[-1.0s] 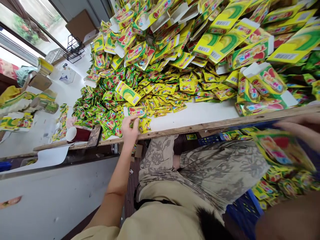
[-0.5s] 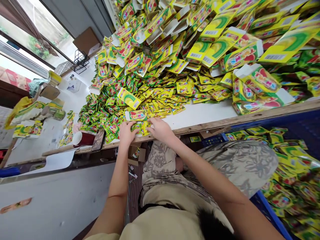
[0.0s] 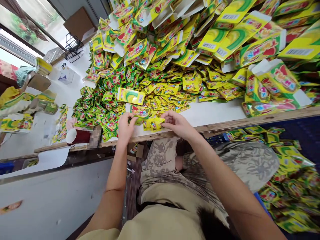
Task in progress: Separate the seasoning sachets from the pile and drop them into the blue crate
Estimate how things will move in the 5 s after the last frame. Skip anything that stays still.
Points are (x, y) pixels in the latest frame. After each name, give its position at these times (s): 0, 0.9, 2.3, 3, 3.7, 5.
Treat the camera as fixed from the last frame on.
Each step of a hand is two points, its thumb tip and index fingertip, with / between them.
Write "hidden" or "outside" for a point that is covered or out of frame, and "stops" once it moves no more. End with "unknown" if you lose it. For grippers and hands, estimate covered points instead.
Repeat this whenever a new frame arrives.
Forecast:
yellow-green printed carton: (131, 96) (131, 96) (131, 96) (160, 106) (168, 116) (179, 123)
bunch of yellow and green sachets: (153, 123) (166, 127) (182, 124) (195, 116) (206, 112) (189, 111)
left hand: (137, 118)/(135, 120) (169, 128)/(159, 122) (152, 122)/(145, 114) (162, 112)/(163, 112) (173, 119)/(169, 107) (187, 125)/(176, 114)
right hand: (160, 126)/(160, 120) (170, 128)/(176, 122) (179, 124)/(183, 124) (194, 116)/(198, 116) (200, 111)/(207, 110) (183, 108)/(187, 111)

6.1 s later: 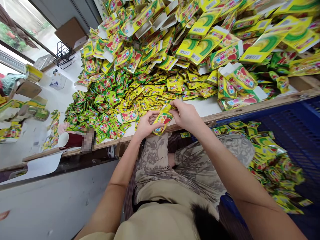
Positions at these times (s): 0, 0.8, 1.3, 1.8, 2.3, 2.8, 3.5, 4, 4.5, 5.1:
yellow-green printed carton: (162, 121) (163, 124) (163, 127) (164, 112) (163, 117) (164, 117) (161, 112) (159, 116) (157, 118) (157, 118)
bunch of yellow and green sachets: (167, 109) (167, 113) (168, 113) (166, 103) hidden hidden hidden hidden hidden hidden
left hand: (165, 125)/(161, 114) (167, 125)/(167, 113) (168, 129)/(167, 116) (169, 114)/(167, 102) (172, 116)/(170, 108) (170, 119)/(169, 111) (168, 119)/(164, 111) (166, 124)/(164, 117) (157, 109)/(160, 108) (157, 111)/(155, 108)
right hand: (171, 111)/(168, 108) (168, 117)/(174, 115) (167, 117)/(176, 117) (171, 103)/(165, 105) (167, 112)/(168, 114) (167, 117)/(167, 117) (164, 107)/(166, 106) (159, 113)/(161, 111) (156, 110)/(158, 107) (155, 111)/(158, 108)

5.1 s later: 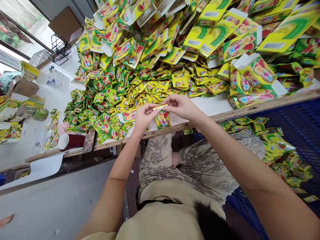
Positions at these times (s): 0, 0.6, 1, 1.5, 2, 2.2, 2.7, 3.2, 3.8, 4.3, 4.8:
bunch of yellow and green sachets: hidden hidden hidden hidden (144, 124) (145, 126) (142, 126) (150, 123) (151, 125) (152, 126) (158, 124)
left hand: (162, 110)/(159, 107) (162, 118)/(159, 111) (162, 116)/(160, 111) (163, 117)/(160, 111) (121, 124)/(117, 122) (131, 123)/(128, 121) (128, 126)/(127, 126) (125, 124)/(125, 121) (144, 123)/(141, 122) (155, 129)/(150, 123) (152, 128)/(146, 123)
right hand: (160, 110)/(162, 107) (168, 116)/(166, 110) (169, 112)/(168, 111) (177, 111)/(176, 108) (201, 120)/(200, 120) (152, 126)/(152, 124) (146, 126)/(143, 119) (150, 125)/(153, 123) (154, 124)/(157, 121) (153, 125)/(158, 122) (157, 131)/(163, 127)

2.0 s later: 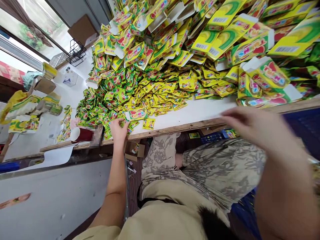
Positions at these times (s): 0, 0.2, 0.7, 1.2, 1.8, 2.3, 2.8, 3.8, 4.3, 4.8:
yellow-green printed carton: (136, 115) (136, 115) (136, 115) (136, 115) (136, 115) (136, 115) (136, 115) (159, 121) (162, 121) (162, 119)
bunch of yellow and green sachets: (149, 123) (150, 125) (147, 125) (155, 122) (156, 124) (157, 125) (163, 123) (176, 109) (172, 111) (165, 109)
left hand: (127, 121)/(124, 120) (137, 121)/(134, 120) (133, 124)/(133, 124) (131, 121)/(132, 119) (149, 121)/(147, 120) (159, 127)/(155, 122) (156, 126)/(151, 121) (162, 124)/(159, 125) (161, 122)/(161, 119) (159, 121)/(159, 116)
right hand: (205, 121)/(204, 121) (157, 125)/(157, 123) (151, 125)/(149, 118) (155, 123)/(158, 122) (159, 123)/(162, 120) (158, 123)/(163, 121) (161, 128)/(167, 126) (173, 110)/(176, 107) (172, 114)/(174, 113) (167, 110)/(162, 108)

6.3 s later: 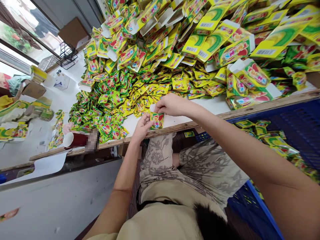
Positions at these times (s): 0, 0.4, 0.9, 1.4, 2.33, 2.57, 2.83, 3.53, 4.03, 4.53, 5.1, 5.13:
left hand: (155, 121)/(154, 117) (158, 121)/(155, 115) (161, 118)/(157, 111) (152, 110)/(157, 108) (155, 115)/(161, 111) (154, 112)/(159, 110) (154, 109)/(157, 110) (152, 111)/(151, 110) (155, 116)/(155, 115) (155, 116)/(155, 113) (154, 121)/(157, 116) (154, 121)/(157, 117)
right hand: (160, 111)/(155, 114) (158, 111)/(154, 115) (157, 107)/(158, 108) (156, 110)/(154, 107) (150, 116)/(155, 114) (155, 110)/(160, 111) (156, 110)/(158, 114) (153, 110)/(154, 104) (159, 112)/(155, 114) (159, 113)/(155, 113) (161, 119)/(156, 116) (161, 119)/(156, 116)

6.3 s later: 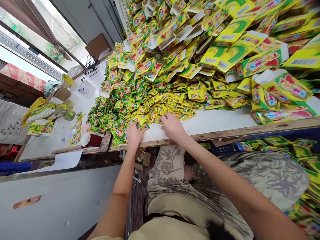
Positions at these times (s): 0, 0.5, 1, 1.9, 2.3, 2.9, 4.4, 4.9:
bunch of yellow and green sachets: hidden (164, 122) (165, 131) (168, 133) (169, 130) (170, 134) (146, 125) (198, 121)
yellow-green printed carton: (285, 113) (285, 113) (285, 113) (285, 113) (285, 113) (285, 113) (245, 115) (195, 108)
left hand: (145, 128)/(138, 125) (154, 126)/(151, 124) (168, 134)/(165, 128) (168, 131)/(166, 132) (162, 128)/(164, 127) (170, 134)/(169, 130) (151, 129)/(142, 122) (187, 124)/(174, 115)
right hand: (163, 126)/(159, 123) (170, 119)/(172, 119) (174, 126)/(174, 128) (169, 131)/(177, 130) (172, 131)/(180, 132) (171, 136)/(171, 130) (268, 91)/(269, 97) (197, 116)/(195, 114)

